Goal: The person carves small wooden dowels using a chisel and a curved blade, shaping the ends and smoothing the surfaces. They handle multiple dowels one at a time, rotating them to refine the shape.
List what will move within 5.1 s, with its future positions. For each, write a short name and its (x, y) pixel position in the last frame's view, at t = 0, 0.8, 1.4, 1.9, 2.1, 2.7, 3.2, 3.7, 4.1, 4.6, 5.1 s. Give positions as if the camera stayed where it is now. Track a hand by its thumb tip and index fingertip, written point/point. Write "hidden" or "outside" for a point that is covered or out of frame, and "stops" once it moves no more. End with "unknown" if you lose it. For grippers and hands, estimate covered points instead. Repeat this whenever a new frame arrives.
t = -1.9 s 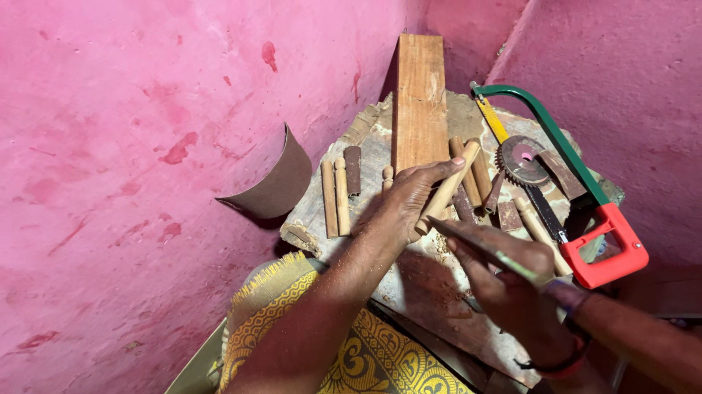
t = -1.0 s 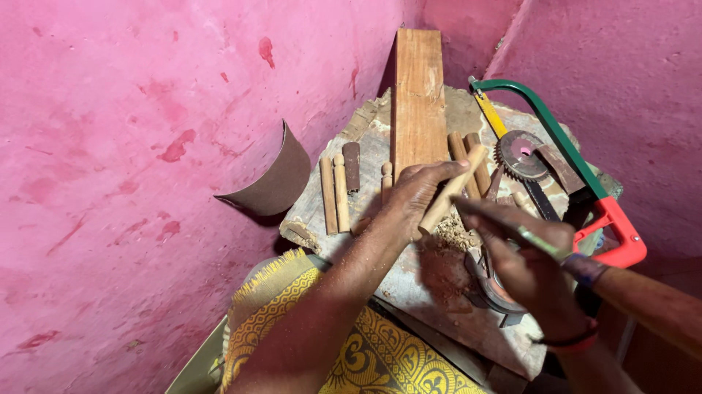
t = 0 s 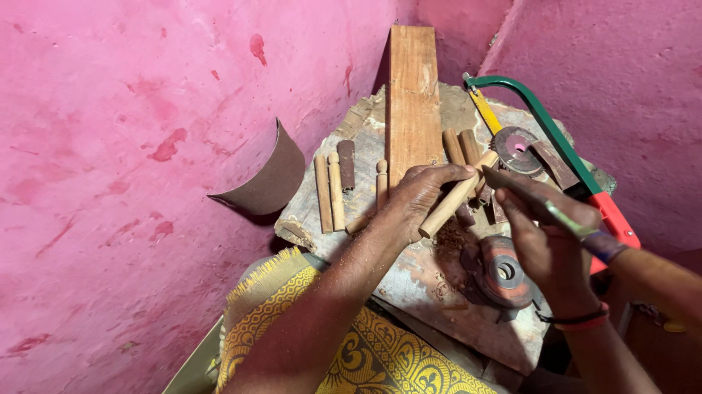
light wooden dowel: (458, 195) (454, 195) (460, 194) (449, 189) (460, 190) (453, 183) (452, 184) (462, 192) (449, 179) (461, 188) (465, 189)
wooden-handled chisel: (600, 244) (585, 249) (612, 240) (559, 281) (598, 253) (560, 280) (546, 291) (612, 243) (551, 291) (577, 271) (619, 246)
left hand: (465, 172)/(473, 181) (460, 173)/(468, 176) (463, 174)/(474, 179) (454, 165)/(465, 169) (468, 166)/(475, 177) (456, 160)/(470, 157) (459, 161)/(468, 156) (474, 168)/(487, 157) (454, 156)/(464, 144) (468, 165)/(482, 151) (470, 163)/(486, 155)
right hand: (500, 193)/(502, 175) (486, 205)/(484, 187) (502, 199)/(502, 179) (458, 226)/(461, 210) (489, 206)/(489, 189) (452, 236)/(449, 219) (451, 235)/(454, 221) (501, 198)/(505, 182) (449, 239)/(448, 223) (481, 218)/(478, 199) (498, 203)/(498, 187)

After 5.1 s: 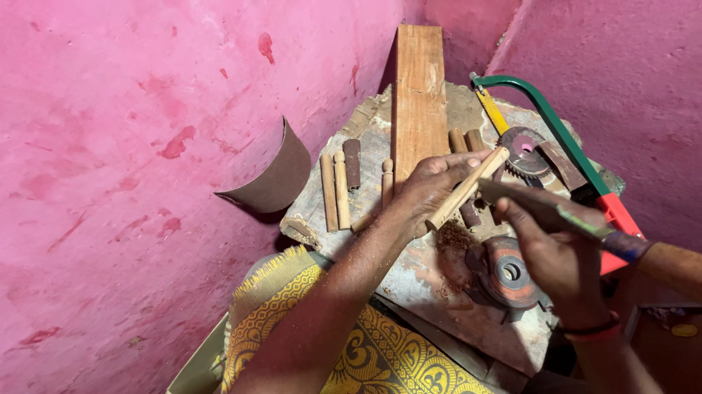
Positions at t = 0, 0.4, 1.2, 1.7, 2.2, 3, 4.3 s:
light wooden dowel: (468, 188) (458, 176) (461, 181) (470, 194) (475, 178) (471, 173) (480, 181)
wooden-handled chisel: (623, 245) (553, 290) (539, 298) (614, 248) (590, 260) (547, 287) (581, 272)
left hand: (474, 162)/(490, 155) (460, 154)/(470, 143) (465, 160)/(474, 146) (480, 169)/(493, 161) (478, 161)/(487, 157) (467, 154)/(481, 147) (475, 165)/(487, 159)
right hand: (502, 203)/(502, 187) (460, 229)/(461, 218) (450, 239)/(445, 226) (510, 197)/(512, 182) (474, 227)/(472, 209) (469, 226)/(473, 210) (484, 212)/(486, 196)

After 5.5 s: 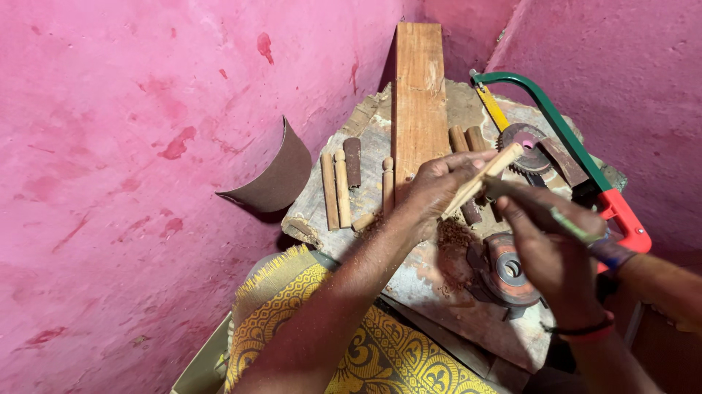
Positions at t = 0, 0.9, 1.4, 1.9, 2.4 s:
light wooden dowel: (483, 180) (481, 180) (471, 173) (468, 173) (476, 182)
wooden-handled chisel: (608, 252) (593, 261) (580, 265) (552, 283) (590, 256)
left hand: (481, 167)/(490, 157) (479, 165)/(488, 158) (467, 156)/(481, 149) (464, 160)/(476, 156) (474, 165)/(483, 176)
right hand: (504, 201)/(505, 186) (498, 201)/(498, 186) (475, 215)/(476, 198) (464, 229)/(468, 212) (495, 202)/(496, 189)

